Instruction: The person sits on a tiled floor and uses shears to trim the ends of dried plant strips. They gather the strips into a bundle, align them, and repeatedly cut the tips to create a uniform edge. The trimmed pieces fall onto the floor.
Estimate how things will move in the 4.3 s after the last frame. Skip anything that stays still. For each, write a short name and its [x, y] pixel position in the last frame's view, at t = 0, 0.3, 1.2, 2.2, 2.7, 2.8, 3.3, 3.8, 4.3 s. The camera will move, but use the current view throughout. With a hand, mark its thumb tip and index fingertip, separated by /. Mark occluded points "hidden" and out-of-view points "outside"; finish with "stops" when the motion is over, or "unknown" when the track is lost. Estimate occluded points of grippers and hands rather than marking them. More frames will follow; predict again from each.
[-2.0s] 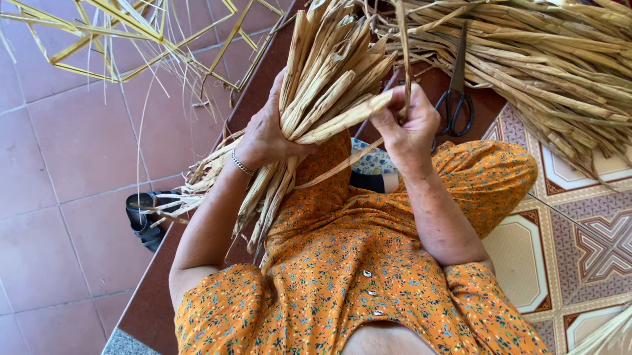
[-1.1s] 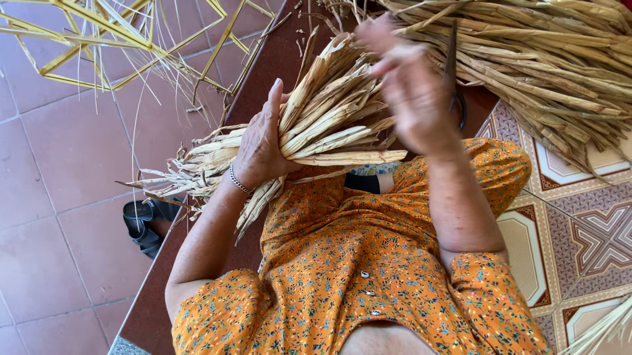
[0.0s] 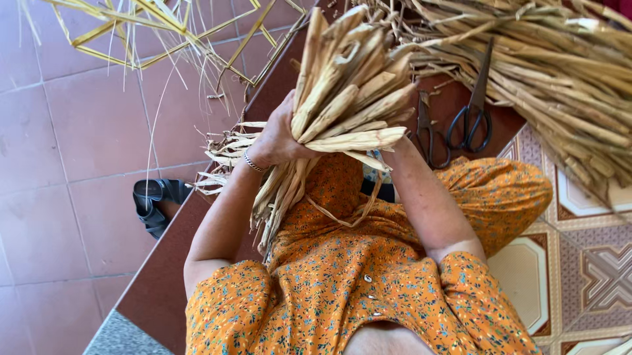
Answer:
bundle of dried plant strips: [306, 138] [312, 137] [306, 136] [267, 131] [293, 132] [304, 138] [312, 103] [309, 114] [313, 122]
thin brown plant strip: [355, 222] [366, 213] [374, 191] [359, 108] [359, 122] [354, 128] [311, 104] [333, 92] [345, 104]
left hand: [328, 153]/[325, 94] [330, 155]/[335, 88] [339, 133]/[331, 85] [336, 123]/[355, 90] [342, 155]/[356, 121] [341, 167]/[344, 131] [324, 123]/[313, 51] [343, 114]/[324, 55] [348, 136]/[326, 65]
right hand: [351, 83]/[353, 59] [362, 89]/[360, 69] [378, 147]/[372, 140] [367, 94]/[377, 89] [372, 94]/[375, 89] [372, 93]/[373, 93] [372, 99]/[359, 103] [357, 124]/[353, 126] [362, 136]/[354, 125]

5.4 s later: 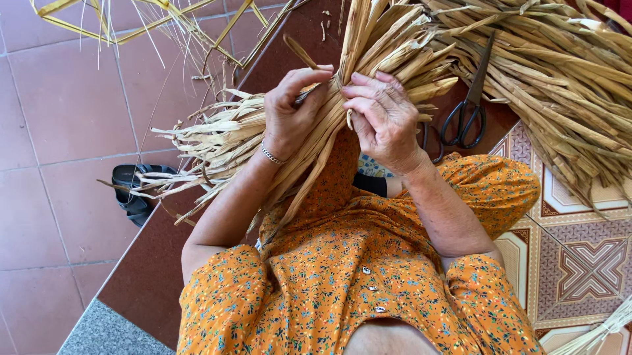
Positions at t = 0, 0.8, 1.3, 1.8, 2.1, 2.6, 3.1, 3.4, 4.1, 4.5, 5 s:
bundle of dried plant strips: [301, 123] [298, 119] [295, 120] [294, 120] [297, 122] [298, 122] [302, 129] [304, 127] [324, 88] [377, 54] [392, 54]
thin brown plant strip: [337, 87] [354, 95] [354, 93] [346, 89] [346, 89] [346, 94] [347, 102] [347, 99] hidden hidden hidden
left hand: [326, 86]/[328, 71] [350, 100]/[354, 89] [344, 104]/[341, 103] [343, 100]/[336, 104] [344, 93]/[335, 87] [345, 107]/[337, 107] [335, 113]/[329, 102] [327, 108]/[318, 87] unknown
right hand: [349, 106]/[349, 105] [354, 103]/[359, 98] [360, 96]/[366, 92] [353, 101]/[355, 88] [351, 99]/[360, 96] [354, 109]/[358, 100] [359, 111]/[369, 107] [360, 107]/[368, 103] [344, 107]/[344, 33] [427, 30]/outside [415, 44]/[420, 12]

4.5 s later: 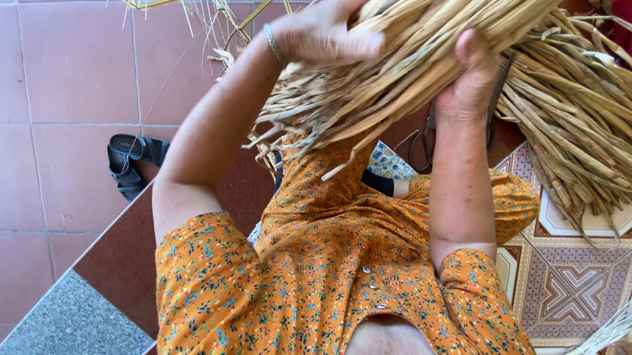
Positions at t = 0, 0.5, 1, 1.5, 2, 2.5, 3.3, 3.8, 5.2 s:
bundle of dried plant strips: [405, 54] [423, 56] [442, 38] [620, 136] [608, 157] [590, 229] [567, 319] stops
large black-handled shears: [497, 97] [497, 97] [497, 97] [497, 97] [497, 97] [497, 97] [497, 97] [453, 115] [488, 146]
left hand: [378, 54]/[395, 10] [386, 147]/[364, 33] [378, 84]/[381, 27] [571, 127]/outside [499, 163]/[584, 111] [458, 91]/[484, 66] [411, 96]/[422, 82] [430, 88]/[434, 73] [459, 77]/[453, 71]
right hand: [456, 38]/[460, 3] [443, 51]/[449, 22] [457, 68]/[459, 26] [615, 135]/[621, 83] [615, 162]/[614, 136] unknown

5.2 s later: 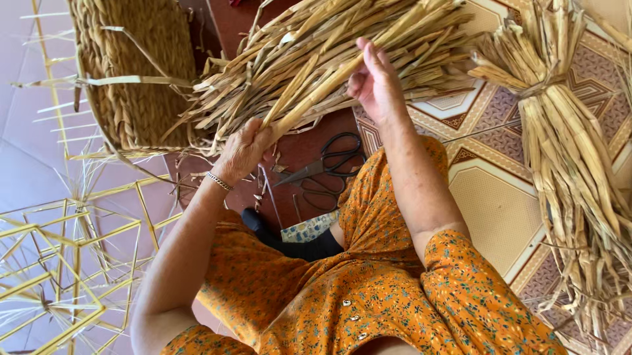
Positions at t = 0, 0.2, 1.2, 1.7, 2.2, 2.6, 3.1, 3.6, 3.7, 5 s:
wide dried plant strip: [318, 94] [338, 81] [322, 128] [302, 127] [300, 126] [309, 135] [305, 130] [324, 155] [321, 154] [303, 141]
left hand: [273, 128]/[269, 126] [280, 124]/[257, 98] [297, 154]/[283, 129] [269, 141]/[265, 118] [296, 147]/[293, 141] [289, 146]/[292, 137] [291, 144]/[276, 123] [318, 176]/[307, 151] [319, 173]/[308, 138] [271, 145]/[269, 127]
right hand: [369, 48]/[356, 45] [364, 65]/[355, 56] [381, 118]/[367, 87] [360, 136]/[353, 116] [343, 124]/[343, 116] [355, 130]/[352, 135] [333, 140]/[337, 137] [335, 140]/[333, 140] [328, 140]/[335, 143] [345, 142]/[334, 128]

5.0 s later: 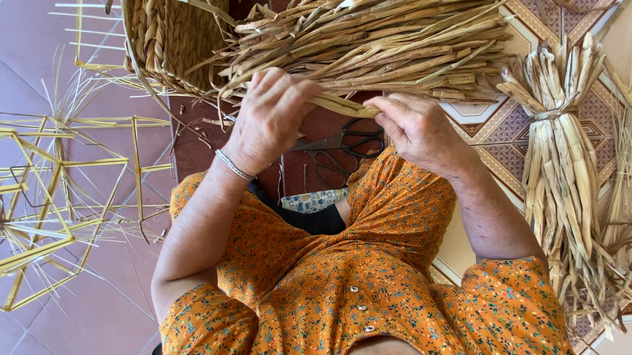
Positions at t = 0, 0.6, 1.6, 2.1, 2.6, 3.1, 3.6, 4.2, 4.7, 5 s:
wide dried plant strip: [341, 106] [344, 113] [351, 105] [360, 114] [359, 115] [342, 113] [351, 88] [337, 113] [345, 101] [315, 74]
left hand: [309, 101]/[317, 80] [328, 125]/[328, 104] [331, 124]/[328, 122] [341, 125]/[335, 120] [357, 136]/[355, 95] [343, 115]/[342, 99] [304, 108]/[304, 94] [321, 118]/[323, 68] [328, 116]/[325, 90] [241, 47]/[242, 55]
right hand: [378, 119]/[372, 101] [387, 112]/[378, 100] [377, 110]/[376, 95] [382, 107]/[381, 107] [369, 96]/[369, 97] [355, 105]/[357, 108] [442, 92]/[441, 64] [360, 122]/[353, 112] [382, 111]/[370, 90] [377, 114]/[373, 108]

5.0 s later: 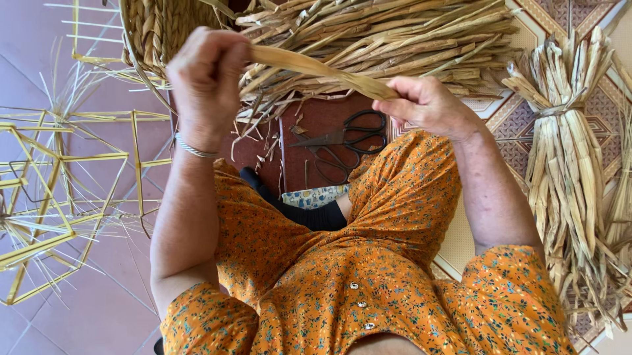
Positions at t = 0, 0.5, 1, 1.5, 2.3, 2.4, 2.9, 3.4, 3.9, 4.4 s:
wide dried plant strip: [316, 68] [305, 62] [335, 110] [378, 132] [376, 132] [376, 130] [365, 131] [343, 161] [332, 149] [334, 157]
wide dried plant strip: hidden hidden hidden hidden hidden hidden [398, 69] [340, 95] [345, 118] [326, 107]
left hand: [240, 41]/[242, 48] [150, 42]/[152, 59] [213, 141]/[191, 144] [362, 146]/[362, 148] [379, 78]/[378, 67] [379, 74]/[378, 66] [349, 88]/[346, 81] [307, 92]/[310, 78] [320, 127]/[323, 133] [311, 105]/[314, 95]
right hand: [379, 110]/[375, 103] [435, 86]/[437, 74] [446, 77]/[457, 66] [422, 107]/[426, 97] [445, 97]/[453, 87] [443, 97]/[450, 88] [468, 69]/[468, 61] [393, 97]/[390, 92] [380, 96]/[374, 92] [360, 124]/[359, 119]

